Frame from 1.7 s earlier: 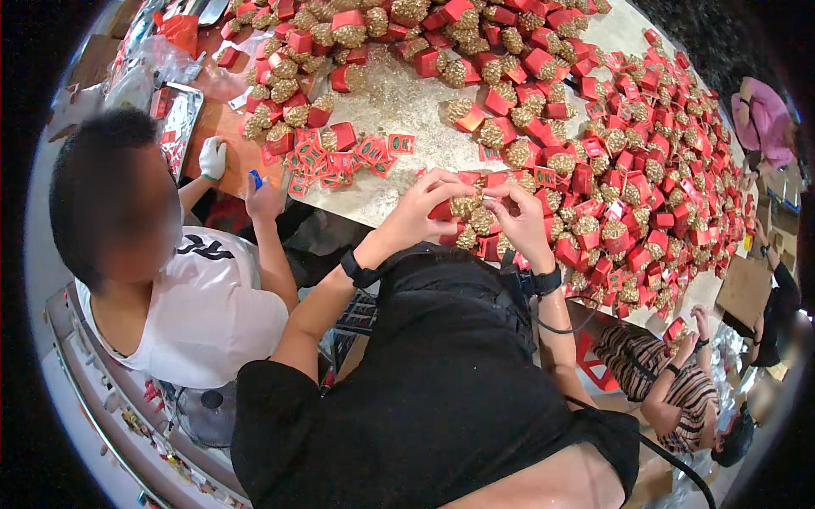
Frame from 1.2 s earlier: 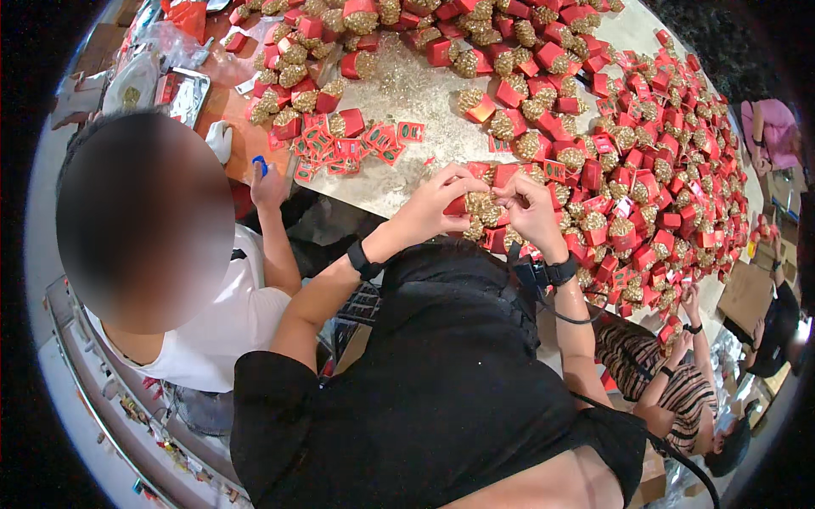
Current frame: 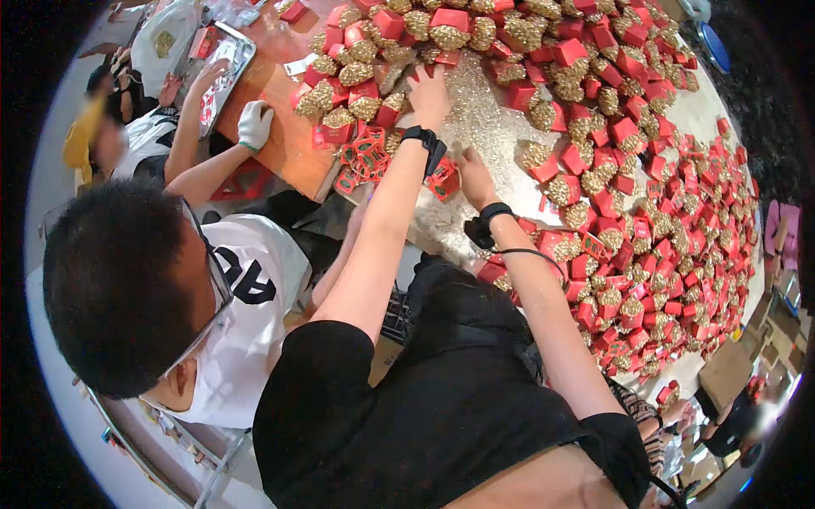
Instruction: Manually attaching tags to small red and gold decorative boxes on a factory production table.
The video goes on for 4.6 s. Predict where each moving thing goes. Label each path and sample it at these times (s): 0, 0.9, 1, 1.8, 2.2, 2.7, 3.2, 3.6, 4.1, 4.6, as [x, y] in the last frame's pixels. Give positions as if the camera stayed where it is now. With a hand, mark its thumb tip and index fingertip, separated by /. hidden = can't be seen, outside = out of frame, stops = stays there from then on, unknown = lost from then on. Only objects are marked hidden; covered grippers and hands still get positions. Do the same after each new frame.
red box with gold pinecone: [422, 75] [536, 278] [536, 283] [556, 318] [556, 312] [560, 296] [647, 297] hidden hidden hidden
red box with gold pinecone: [537, 160] [537, 160] [537, 160] [537, 160] [537, 160] [537, 160] [520, 153] [504, 147] [447, 215] [513, 236]
small red and green tag: hidden hidden hidden hidden hidden hidden hidden hidden [479, 171] [541, 226]
left hand: [447, 96]/[438, 67] [526, 254]/[516, 215] [526, 256]/[516, 215] [532, 267]/[531, 219] [526, 267]/[534, 224] [530, 279]/[551, 242] [560, 160]/[536, 136] [527, 161]/[503, 136] [457, 224]/[443, 201] [516, 253]/[512, 219]
right hand: [458, 170]/[455, 158] [569, 239]/[560, 230] [568, 239]/[558, 231] [562, 242]/[556, 231] [552, 242]/[553, 242] [555, 260]/[559, 267] [616, 295]/[630, 291] [516, 214]/[517, 201] [488, 177]/[486, 170] [558, 222]/[550, 212]

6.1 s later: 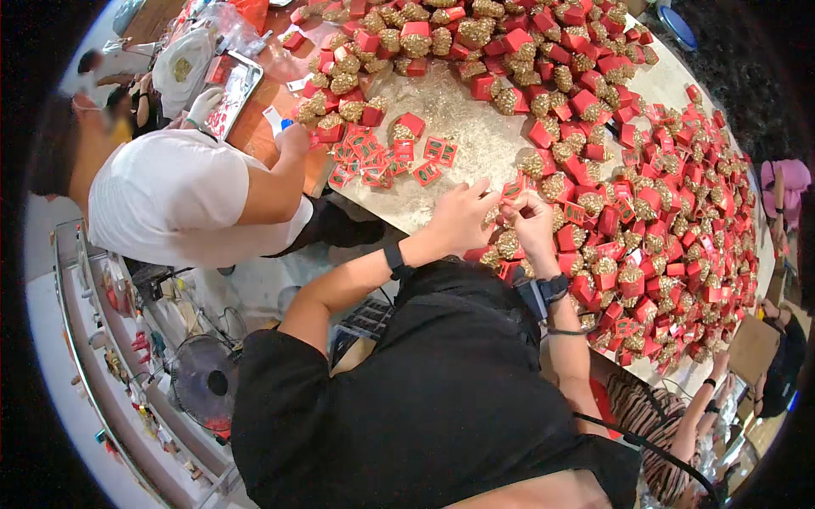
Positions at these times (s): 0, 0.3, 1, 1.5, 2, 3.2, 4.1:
red box with gold pinecone: [492, 214] [497, 211] [631, 261] hidden hidden hidden hidden
red box with gold pinecone: hidden hidden hidden hidden hidden [492, 191] [502, 216]
small red and green tag: [448, 154] [448, 154] [448, 154] [481, 154] [495, 195] [529, 202] hidden
left hand: [492, 222]/[494, 199] [490, 224]/[501, 199] [446, 157]/[426, 139] [482, 168]/[473, 143] [492, 209]/[500, 180] [484, 206]/[485, 171] [493, 235]/[488, 208]
right hand: [503, 204]/[511, 211] [502, 210]/[510, 215] [630, 246]/[643, 240] [519, 183]/[507, 186] [525, 177]/[510, 175] [528, 213]/[529, 201] [535, 236]/[528, 230]

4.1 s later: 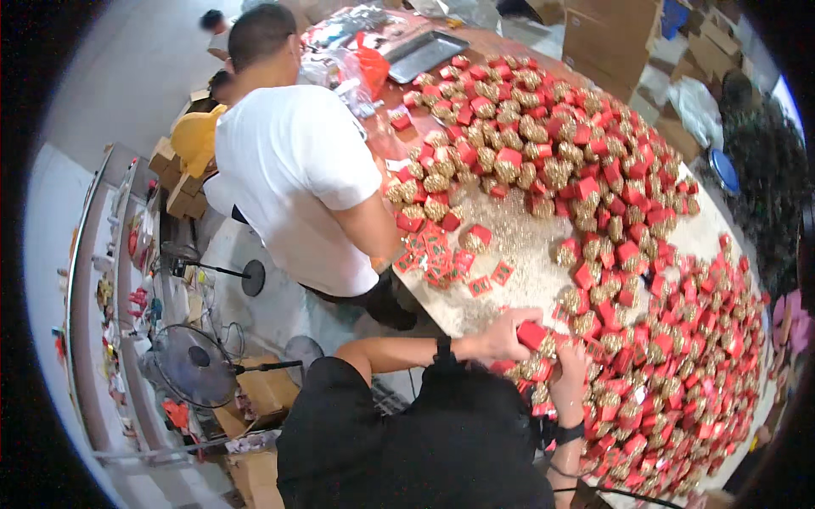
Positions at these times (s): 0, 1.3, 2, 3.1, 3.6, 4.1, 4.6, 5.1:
red box with gold pinecone: [567, 252] [573, 270] [466, 308] [499, 312] [529, 352] [522, 362] [521, 365] [528, 368]
small red and green tag: [502, 272] [502, 272] [503, 268] [554, 321] [554, 339] [544, 351] [539, 357] [538, 369]
left hand: [528, 352]/[530, 329] [565, 287]/[568, 266] [475, 314]/[460, 293] [501, 330]/[503, 308] [516, 368]/[542, 346] [510, 377]/[530, 353] [509, 383]/[522, 353] [506, 386]/[527, 363]
right hand: [560, 361]/[556, 354] [564, 315]/[562, 312] [501, 303]/[498, 282] [560, 335]/[554, 329] [548, 358]/[547, 351] [540, 362]/[540, 363] [534, 367]/[537, 371] [528, 379]/[530, 378]

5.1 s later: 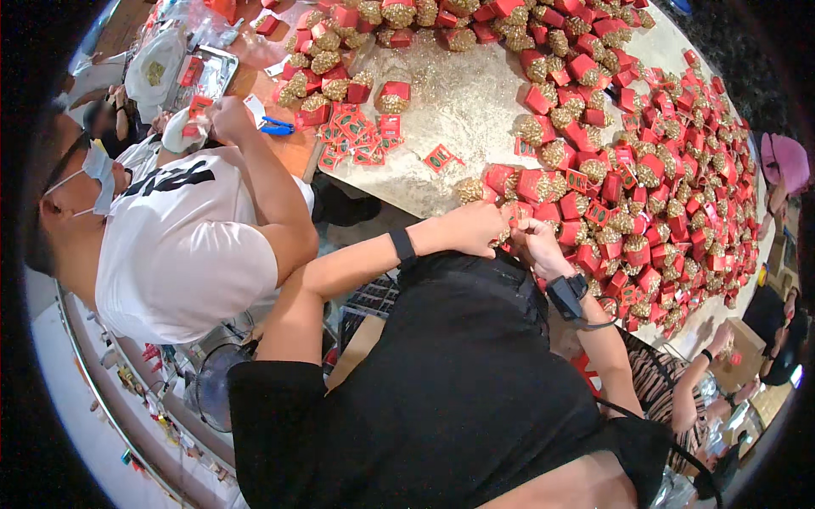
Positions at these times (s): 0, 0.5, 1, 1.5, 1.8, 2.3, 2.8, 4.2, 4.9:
red box with gold pinecone: [506, 227] [501, 216] [520, 183] hidden hidden hidden hidden hidden hidden
red box with gold pinecone: [458, 38] [458, 38] [458, 38] [458, 38] [458, 38] [446, 41] [521, 103] [522, 204] [527, 212]
small red and green tag: [518, 220] [519, 202] hidden hidden hidden hidden hidden hidden hidden
small red and green tag: [439, 158] [439, 158] [440, 159] [456, 160] [535, 141] [570, 147] [587, 139] [582, 199] hidden
left hand: [489, 251]/[503, 218] [498, 239]/[508, 200] [422, 170]/[420, 160] [473, 173]/[471, 188] [468, 122]/[450, 117] [462, 44]/[428, 39] [512, 99]/[515, 90] [533, 212]/[517, 169] [539, 228]/[538, 188]
right hand: [511, 233]/[513, 232] [524, 218]/[521, 217] [515, 182]/[518, 171] [478, 187]/[471, 168] [512, 165]/[515, 172] [554, 161]/[553, 154] [573, 152]/[563, 169] [585, 190]/[559, 205] [563, 196]/[555, 215]

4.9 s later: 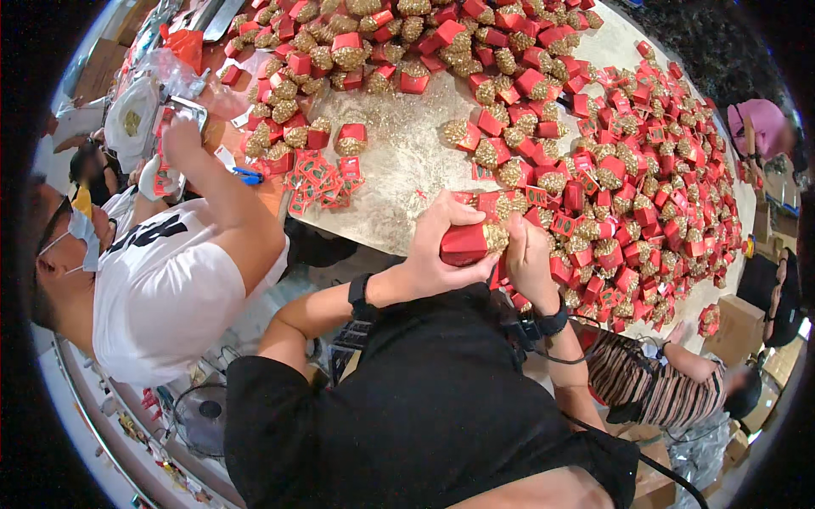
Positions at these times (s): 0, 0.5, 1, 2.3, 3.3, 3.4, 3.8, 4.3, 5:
red box with gold pinecone: [474, 239] [531, 208] hidden hidden hidden hidden hidden hidden hidden
red box with gold pinecone: [460, 134] [463, 135] [350, 243] [432, 170] [454, 162] [456, 161] [435, 170] [452, 208] [467, 220]
small red and green tag: hidden hidden hidden [450, 202] [461, 175] [462, 172] [468, 158] [482, 190] [484, 186]
left hand: [490, 252]/[481, 214] [474, 133]/[432, 132] [368, 252]/[350, 244] [427, 149]/[441, 164] [452, 154]/[446, 148] [457, 155]/[444, 144] [440, 165]/[438, 155] [455, 224]/[462, 182] [466, 238]/[475, 194]
right hand: [512, 217]/[509, 236] [535, 211]/[550, 205] [342, 203]/[330, 189] [469, 193]/[469, 197] [447, 188]/[453, 180] [453, 184]/[455, 179] [486, 175]/[484, 164] [488, 201]/[489, 186] [492, 207]/[489, 204]

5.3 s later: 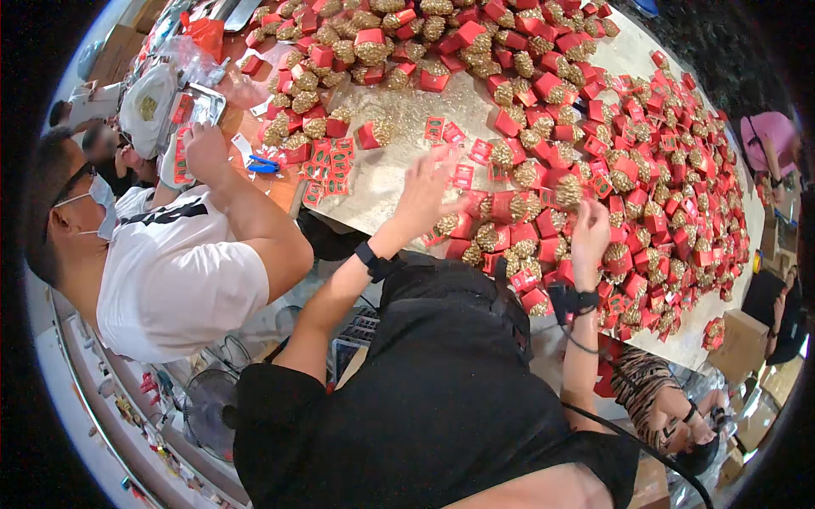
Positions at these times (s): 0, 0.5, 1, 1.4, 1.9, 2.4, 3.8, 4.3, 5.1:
red box with gold pinecone: [374, 134] [374, 134] [388, 144] [413, 172] [447, 184] [459, 198] [483, 221] [558, 183] hidden
red box with gold pinecone: [507, 153] [507, 153] [507, 153] [507, 153] [507, 153] [507, 153] [507, 153] [507, 153] [485, 176]
small red and green tag: [480, 151] [480, 151] [480, 151] [468, 148] [481, 162] [479, 167] [504, 200] hidden hidden
left hand: [464, 199]/[465, 161] [426, 128]/[415, 120] [398, 162]/[383, 136] [427, 188]/[407, 160] [457, 206]/[448, 160] [465, 221]/[467, 169] [473, 237]/[488, 187] [431, 203]/[417, 184] [463, 167]/[465, 162]
right hand: [575, 203]/[579, 201] [465, 157]/[463, 147] [466, 164]/[471, 157] [463, 162]/[467, 158] [496, 175]/[490, 167] [487, 191]/[486, 183] [498, 214]/[499, 212] [530, 200]/[544, 188] [472, 194]/[498, 154]

